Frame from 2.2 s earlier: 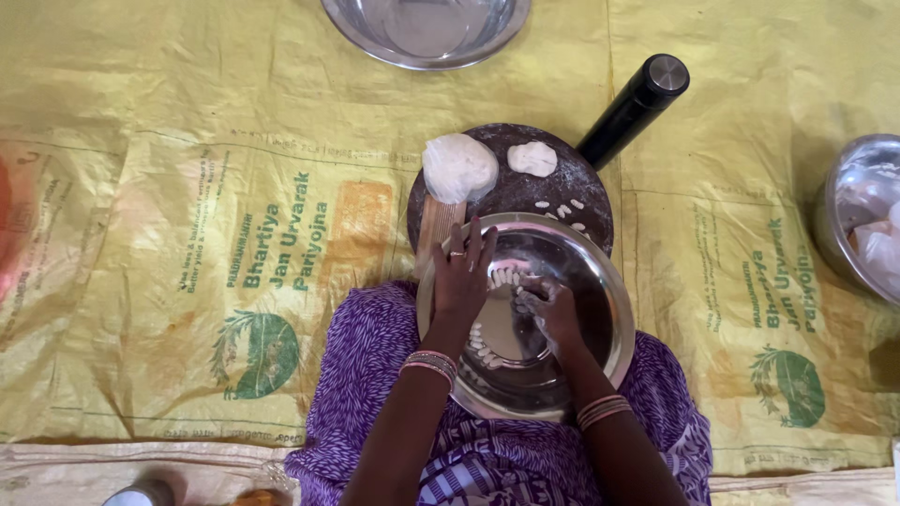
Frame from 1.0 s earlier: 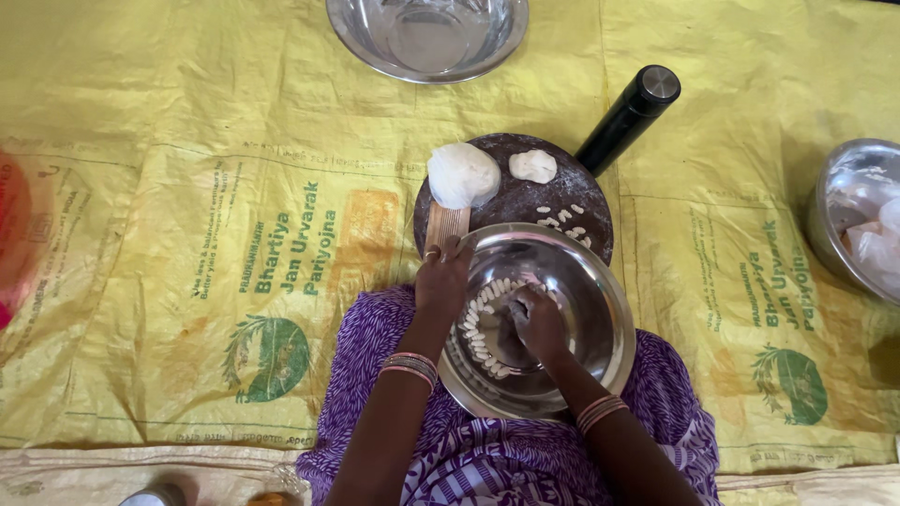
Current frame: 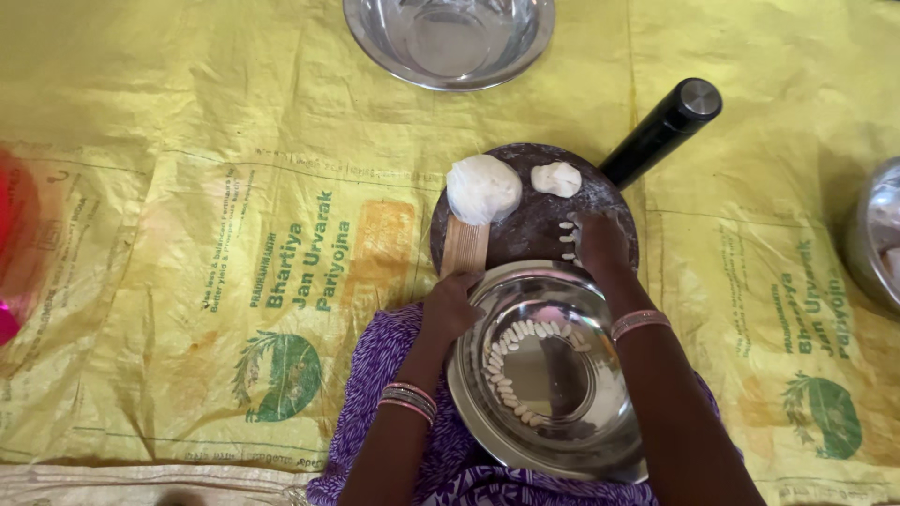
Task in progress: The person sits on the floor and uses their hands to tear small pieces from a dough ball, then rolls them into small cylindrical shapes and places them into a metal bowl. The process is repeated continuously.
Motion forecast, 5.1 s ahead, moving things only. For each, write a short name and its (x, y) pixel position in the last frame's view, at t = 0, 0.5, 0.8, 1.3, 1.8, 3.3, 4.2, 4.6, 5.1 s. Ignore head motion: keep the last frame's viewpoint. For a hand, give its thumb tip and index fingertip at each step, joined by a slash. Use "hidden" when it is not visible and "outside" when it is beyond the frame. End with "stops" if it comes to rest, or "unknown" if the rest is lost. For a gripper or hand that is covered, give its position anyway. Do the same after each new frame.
left hand: (481, 313)/(481, 274) (481, 313)/(481, 277) (480, 309)/(476, 278) (476, 304)/(475, 270) (479, 307)/(475, 275) (499, 316)/(492, 272) (508, 314)/(503, 272) (508, 308)/(498, 271) (502, 310)/(496, 273)
right hand: (582, 232)/(573, 216) (570, 234)/(564, 221) (582, 288)/(584, 276) (580, 345)/(582, 330) (626, 269)/(626, 254) (581, 360)/(584, 341) (615, 257)/(610, 238) (607, 263)/(614, 251) (611, 261)/(620, 255)

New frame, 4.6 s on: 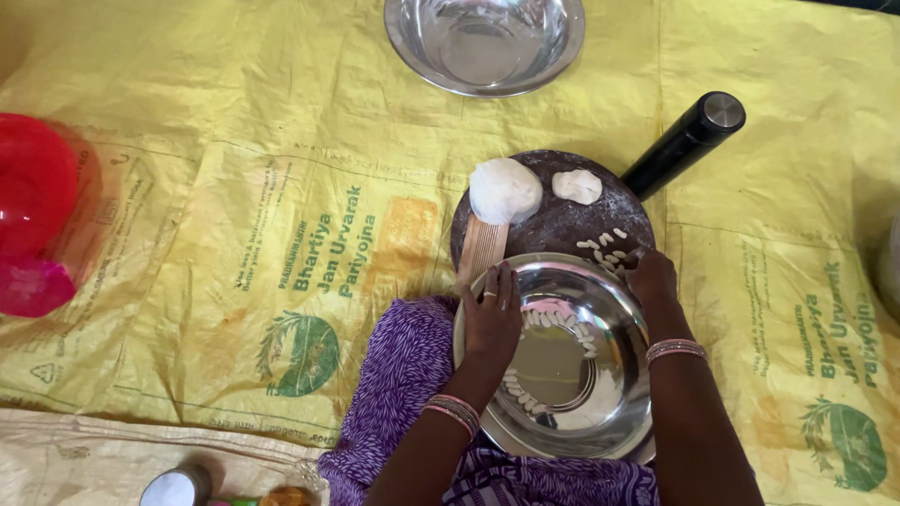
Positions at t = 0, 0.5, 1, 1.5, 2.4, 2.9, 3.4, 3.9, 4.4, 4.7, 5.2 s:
steel bowl with rolled dough pieces: (558, 358) (556, 357) (554, 355) (558, 356) (556, 354) (546, 364) (547, 375) (543, 379) stops
left hand: (519, 308)/(512, 271) (513, 309)/(510, 273) (509, 305)/(505, 272) (506, 307)/(503, 274) (498, 308)/(488, 269) (498, 295)/(497, 258) (505, 313)/(507, 267) (502, 306)/(507, 270) (502, 312)/(509, 271) stops
right hand: (622, 272)/(629, 260) (626, 270)/(635, 264) (618, 321)/(620, 313) (596, 360)/(602, 347) (626, 312)/(641, 295) (611, 299)/(624, 296) (607, 288)/(615, 278) (589, 330)/(587, 325) (586, 377)/(588, 372) (619, 293)/(621, 286) (608, 284)/(618, 272)

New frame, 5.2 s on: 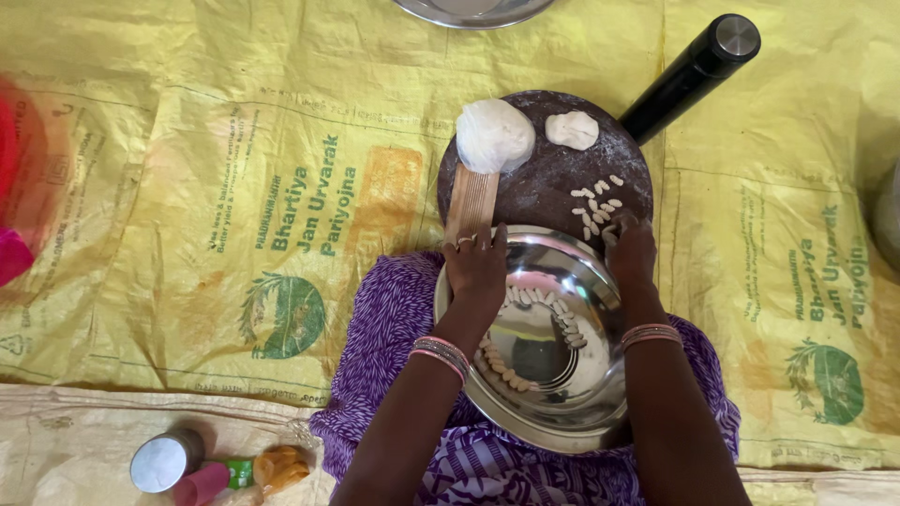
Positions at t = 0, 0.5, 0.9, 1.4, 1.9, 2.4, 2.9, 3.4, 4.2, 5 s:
right hand: (606, 234)/(617, 222) (606, 233)/(615, 231) (573, 301)/(570, 292) (575, 321)/(584, 314) (595, 234)/(604, 229) (585, 236)/(601, 232) (595, 236)/(603, 233) (588, 264)/(587, 258) (603, 233)/(608, 226) (581, 224)/(578, 210)

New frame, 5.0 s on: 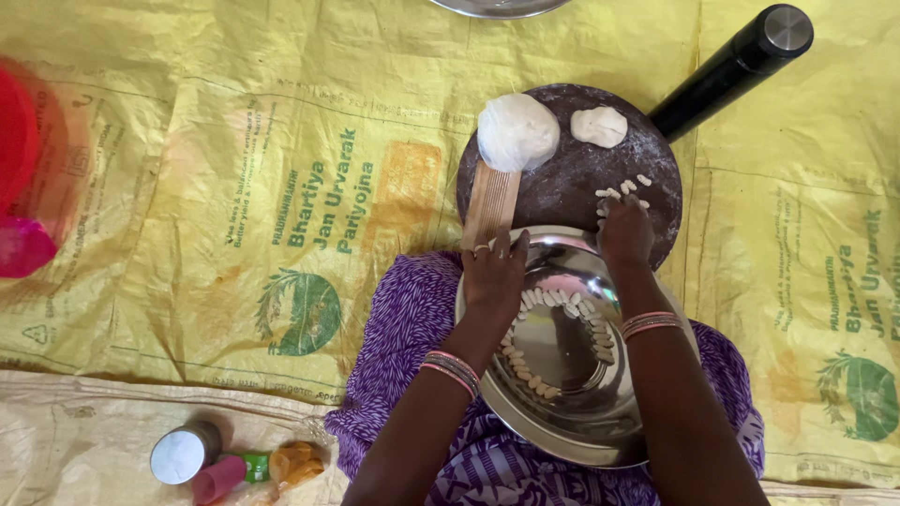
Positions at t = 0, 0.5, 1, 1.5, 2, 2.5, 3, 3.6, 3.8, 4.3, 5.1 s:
right hand: (605, 221)/(603, 207) (602, 243)/(607, 237) (604, 354)/(603, 350) (617, 221)/(627, 199) (615, 226)/(618, 217) (601, 321)/(602, 316) (644, 232)/(667, 201) (639, 222)/(649, 220) (622, 238)/(626, 231) (624, 215)/(644, 167) (616, 208)/(617, 201)

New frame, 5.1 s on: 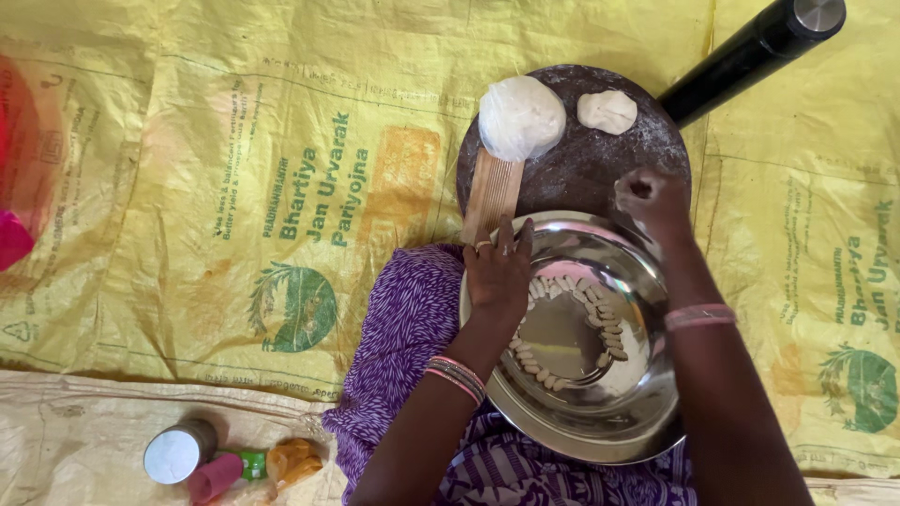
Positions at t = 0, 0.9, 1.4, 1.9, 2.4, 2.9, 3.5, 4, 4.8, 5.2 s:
steel bowl with rolled dough pieces: (577, 337) (576, 331) (572, 332) (569, 328) (570, 327) (581, 329) (599, 325) (594, 319) stops
bunch of small rolled dough pieces: (636, 190) (607, 270) hidden hidden hidden hidden hidden hidden hidden hidden
left hand: (522, 271)/(527, 222) (502, 271)/(518, 230) (496, 279)/(510, 232) (491, 285)/(504, 231) (489, 265)/(469, 223) (503, 300)/(497, 239) (497, 313)/(511, 258) (491, 309)/(503, 247) stops
right hand: (616, 198)/(618, 192) (597, 263)/(600, 241) (587, 281)/(573, 282) (551, 289)/(534, 292) (674, 266)/(676, 257) (697, 268)/(723, 259) (608, 301)/(590, 294) (586, 297)/(560, 298) (666, 290)/(658, 270) (583, 288)/(552, 254)

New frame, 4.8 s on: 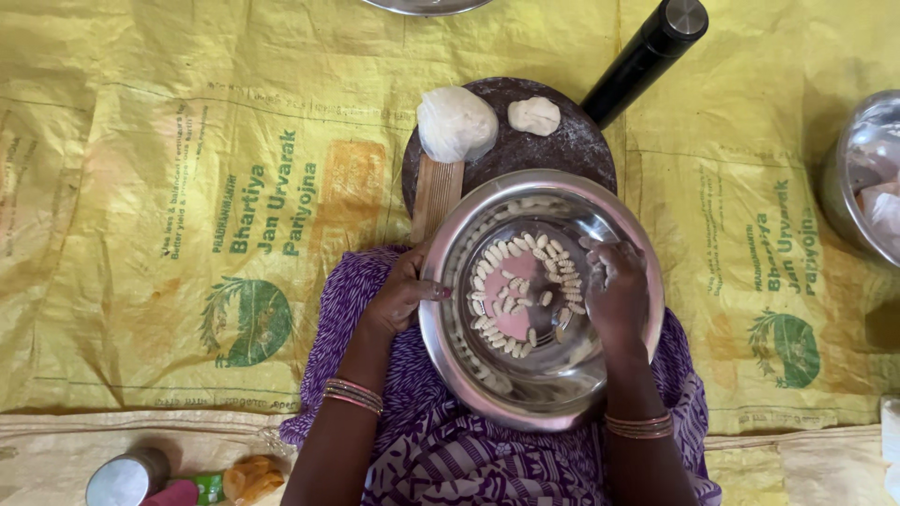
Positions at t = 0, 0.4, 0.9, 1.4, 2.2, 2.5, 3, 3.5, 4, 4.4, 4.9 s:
steel bowl with rolled dough pieces: (540, 299) (540, 298) (540, 299) (542, 299) (522, 310) (470, 290) (302, 154) (307, 166) stops
left hand: (445, 293)/(455, 241) (447, 292)/(455, 238) (448, 293)/(455, 242) (440, 289)/(454, 238) (451, 306)/(457, 266) (355, 304)/(353, 253) (305, 240)/(278, 217) (355, 224)/(299, 212) (490, 230)/(489, 192) (490, 244)/(488, 217) (505, 258)/(503, 228)
right hand: (599, 267)/(589, 249) (527, 273)/(497, 245) (547, 270)/(528, 237) (558, 273)/(536, 239) (662, 264)/(659, 249) (609, 257)/(606, 247) (596, 260)/(595, 248) (586, 262)/(584, 249) (563, 260)/(559, 246) (553, 128)/(549, 97) (539, 171)/(543, 126)

